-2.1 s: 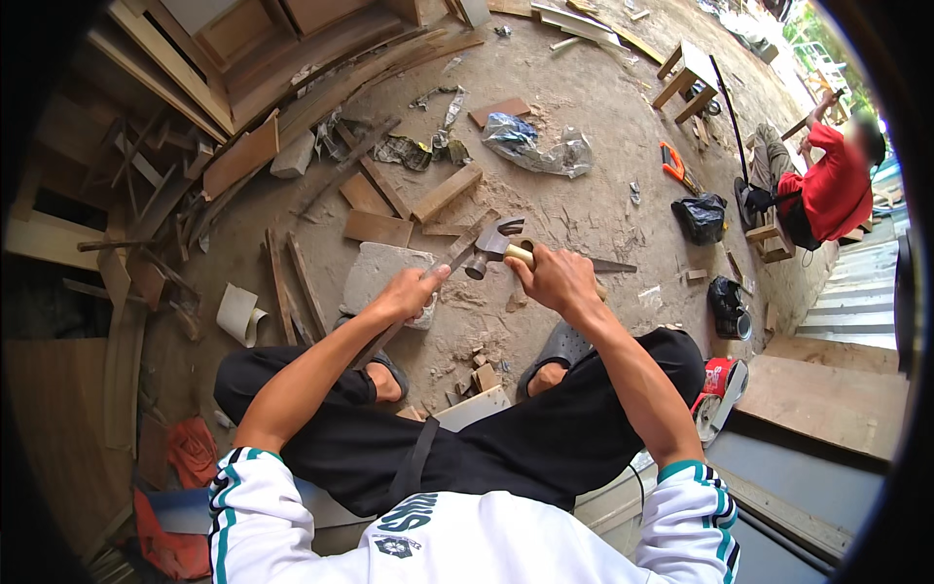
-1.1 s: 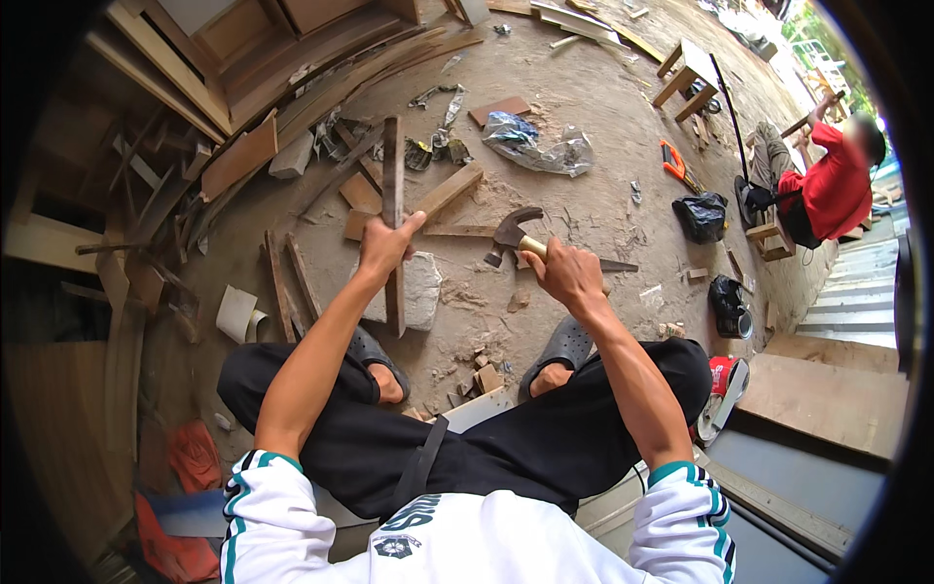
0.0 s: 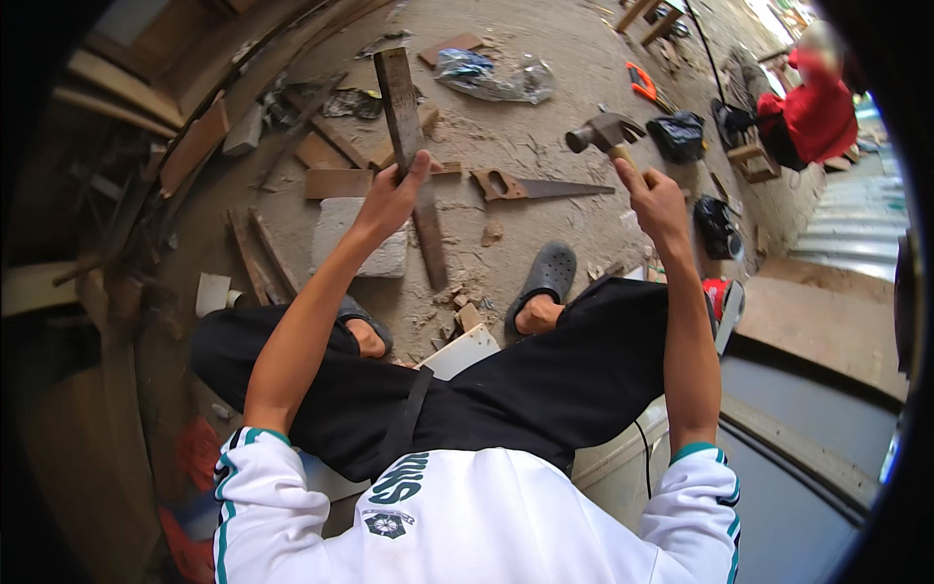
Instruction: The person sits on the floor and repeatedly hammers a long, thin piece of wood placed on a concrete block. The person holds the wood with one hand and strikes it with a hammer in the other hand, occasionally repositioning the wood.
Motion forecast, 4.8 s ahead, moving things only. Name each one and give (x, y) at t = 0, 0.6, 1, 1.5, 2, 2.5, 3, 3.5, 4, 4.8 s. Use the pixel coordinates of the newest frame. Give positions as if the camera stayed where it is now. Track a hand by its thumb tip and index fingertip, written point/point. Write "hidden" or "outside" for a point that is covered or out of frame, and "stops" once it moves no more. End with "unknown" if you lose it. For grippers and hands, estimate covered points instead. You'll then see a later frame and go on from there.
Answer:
claw hammer with wooden handle: (619, 155) (450, 169) (374, 205) (390, 206) (396, 220) (389, 222) (381, 219) (408, 218) (452, 184) (472, 200)
shorter brown wooden strip: (413, 168) (317, 247) (301, 293) (265, 273) (252, 274) (241, 283) (231, 307) stops
long thin wooden strip: (330, 134) (330, 134) (330, 134) (330, 134) (330, 134) (330, 134) (330, 134) (330, 134) (330, 134) (317, 120)
narrow weathered wooden slat: (247, 260) (247, 260) (247, 260) (247, 260) (239, 272) (237, 288) (223, 317) stops
dark brown wooden slat: (274, 255) (274, 255) (274, 255) (274, 255) (274, 255) (249, 272) (240, 300) stops
left hand: (431, 157)/(434, 175) (369, 233)/(353, 220) (326, 275)/(314, 269) (288, 275)/(273, 280) (312, 285)/(260, 274) (295, 303)/(254, 301) (285, 310)/(253, 307) (359, 258)/(341, 243) (370, 219)/(354, 216) (359, 152)/(338, 164)
right hand: (618, 165)/(633, 191) (451, 191)/(487, 203) (382, 219)/(414, 203) (396, 217)/(420, 202) (400, 228)/(421, 213) (395, 230)/(415, 215) (391, 228)/(409, 211) (423, 224)/(442, 206) (471, 178)/(475, 177) (478, 209)/(501, 200)

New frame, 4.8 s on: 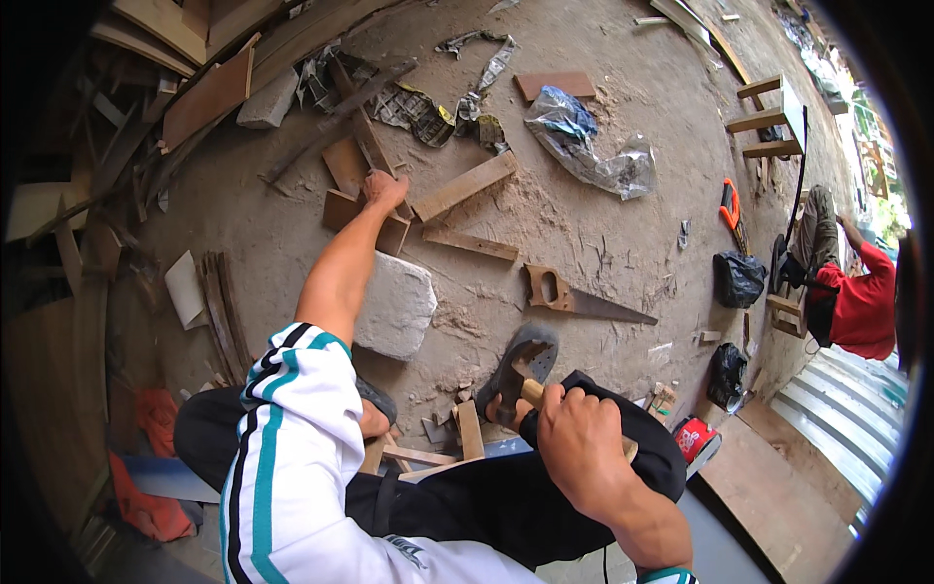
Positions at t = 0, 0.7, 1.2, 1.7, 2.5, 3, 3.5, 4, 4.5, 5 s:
claw hammer with wooden handle: (534, 391) (506, 395) (587, 330) (638, 340) (520, 389) (483, 392) (478, 390) (544, 363) (499, 335) (484, 322)
long thin wooden strip: (365, 134) (369, 202) (389, 228) (411, 263) (383, 385) (345, 336) (334, 280) (342, 324) (341, 310) (343, 311)
left hand: (405, 175)/(376, 175) (377, 231)/(374, 239) (347, 328)/(335, 290) (307, 303)/(303, 277) (280, 281)/(277, 268) (348, 316)/(394, 296) (372, 277)/(357, 288) (354, 323)/(345, 296) (340, 317)/(338, 282) (375, 312)/(336, 274)
right hand: (538, 413)/(564, 406) (530, 421)/(528, 405) (578, 349)/(600, 355) (620, 349)/(621, 373) (502, 423)/(519, 411) (449, 413)/(465, 405) (451, 412)/(468, 401) (531, 376)/(534, 374) (484, 350)/(493, 348) (468, 335)/(479, 330)

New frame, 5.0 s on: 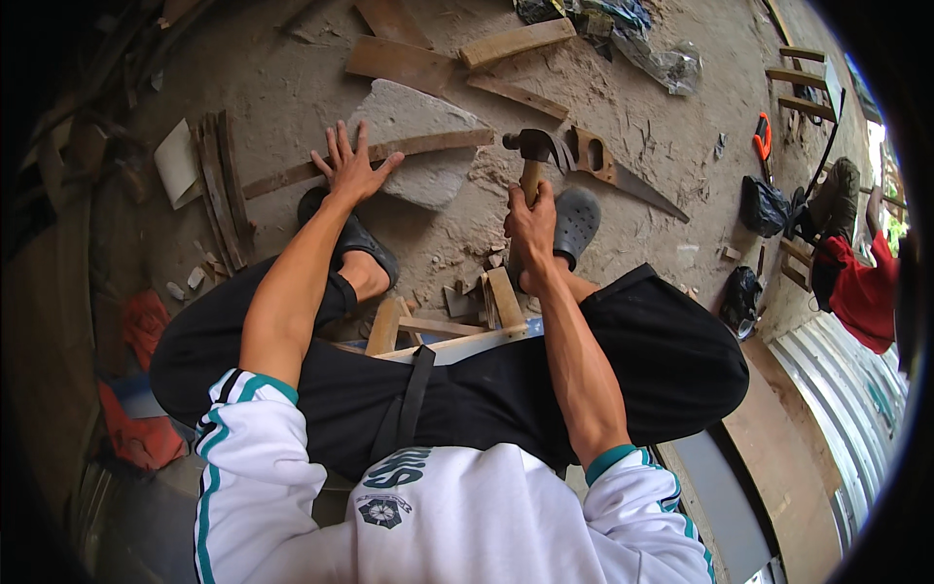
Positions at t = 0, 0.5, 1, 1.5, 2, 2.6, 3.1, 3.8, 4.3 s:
claw hammer with wooden handle: (531, 175) (553, 143) (562, 139) (538, 166) (516, 186) (534, 198) (629, 268) (633, 275) (644, 264)
long thin wooden strip: (369, 153) (369, 156) (370, 154) (371, 148) (370, 141) (369, 134) (409, 99) (479, 101) (440, 93)
left hand: (403, 162)/(359, 122) (405, 160)/(365, 123) (405, 159)/(370, 120) (408, 154)/(372, 113) (408, 148)/(370, 108) (407, 149)/(366, 106) (396, 121)/(383, 96) (393, 144)/(351, 149) (339, 157)/(304, 138)
right hand: (514, 185)/(523, 185) (529, 148)/(534, 160) (543, 140)/(540, 158) (522, 167)/(529, 173) (503, 191)/(516, 197) (520, 202)/(525, 215) (616, 283)/(619, 278) (636, 316)/(622, 285) (654, 301)/(625, 278)

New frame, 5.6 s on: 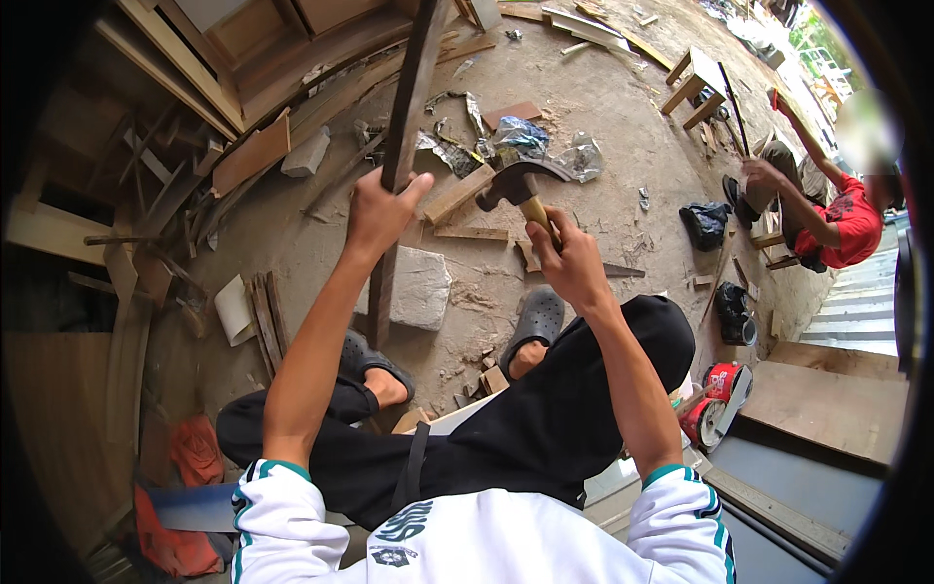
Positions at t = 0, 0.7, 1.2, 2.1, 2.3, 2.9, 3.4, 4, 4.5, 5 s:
claw hammer with wooden handle: (534, 212) (554, 293) (613, 276) (586, 275) (556, 300) (508, 287) (499, 287) (498, 275) (495, 287) (502, 281)
long thin wooden strip: (398, 168) (522, 219) (557, 238) (442, 237) (397, 279) (391, 294) stops
left hand: (435, 177)/(418, 191) (541, 229)/(533, 235) (570, 244)/(564, 245) (464, 243)/(445, 230) (417, 280)/(404, 266) (415, 301)/(394, 270) (425, 295)/(377, 273) (426, 294)/(381, 275) (425, 292)/(382, 271) (427, 290)/(384, 267)
right hand: (531, 226)/(537, 216) (558, 306)/(569, 303) (610, 287)/(620, 293) (580, 287)/(593, 297) (552, 313)/(564, 317) (496, 294)/(505, 305) (488, 289)/(498, 301) (483, 276)/(491, 275) (488, 285)/(494, 289) (489, 288)/(499, 291)

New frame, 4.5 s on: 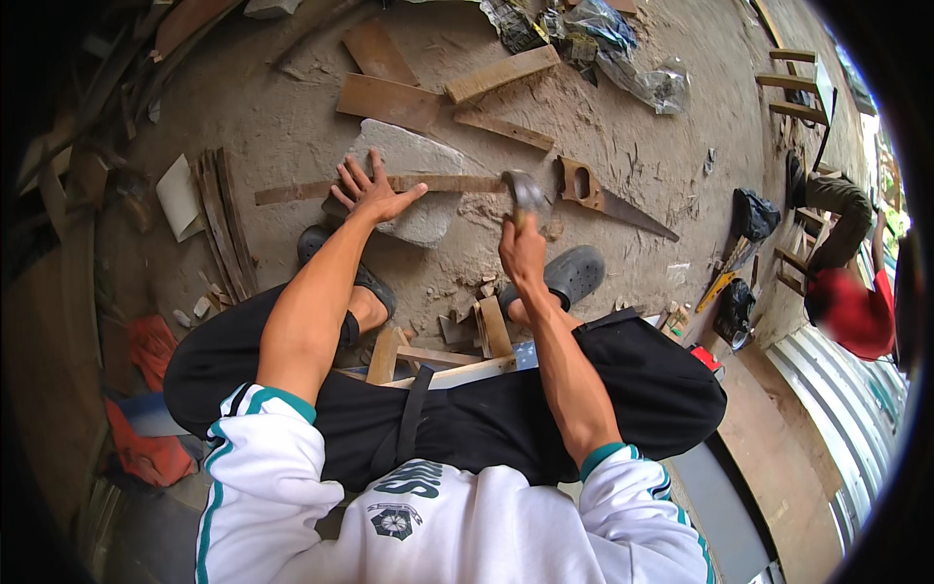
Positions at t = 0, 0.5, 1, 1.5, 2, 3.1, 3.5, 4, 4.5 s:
claw hammer with wooden handle: (522, 216) (532, 209) (536, 238) (636, 275) (614, 323) (659, 300) (648, 270) (659, 227) (620, 261)
long thin wooden strip: (379, 184) (381, 181) (382, 173) (459, 123) (499, 161) (521, 146) (530, 143) (477, 128) (604, 174)
left hand: (425, 191)/(370, 151) (428, 188)/(373, 147) (422, 189)/(373, 142) (414, 158)/(405, 148) (409, 184)/(375, 200) (436, 173)/(389, 181) (445, 159)/(398, 176) (512, 132)/(459, 159) (658, 203)/(629, 186)
right hand: (515, 214)/(520, 217) (514, 216)/(524, 219) (525, 236)/(527, 248) (624, 291)/(623, 289) (616, 350)/(601, 337) (664, 317)/(634, 313) (652, 285)/(620, 279) (661, 247)/(635, 228) (613, 288)/(628, 267)

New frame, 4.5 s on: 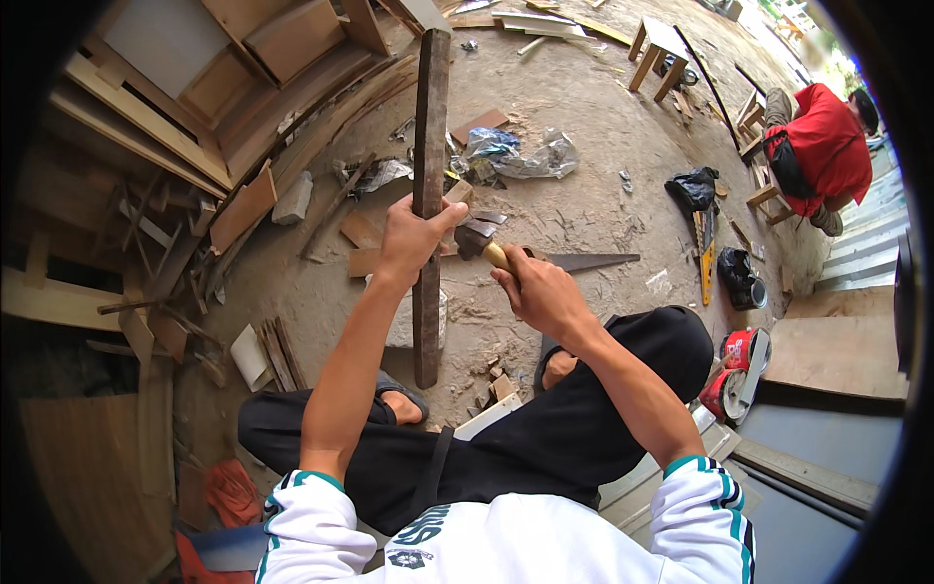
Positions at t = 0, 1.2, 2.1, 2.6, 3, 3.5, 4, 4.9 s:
claw hammer with wooden handle: (496, 255) (651, 259) (641, 230) (525, 258) (501, 242) (502, 255) (523, 310) (476, 317)
long thin wooden strip: (428, 209) (530, 234) (489, 202) (364, 216) (346, 257) (353, 259) (412, 284) (429, 304)
left hand: (462, 203)/(450, 208) (552, 231)/(544, 233) (492, 175)/(498, 195) (337, 197)/(356, 195) (312, 241)/(325, 235) (352, 252)/(342, 248) (427, 281)/(412, 272) (416, 282)/(408, 277)
right hand: (498, 271)/(512, 259) (652, 275)/(663, 277) (638, 242)/(650, 254) (515, 277)/(542, 289) (475, 274)/(501, 266) (480, 288)/(497, 277) (513, 330)/(532, 330) (465, 324)/(474, 322)

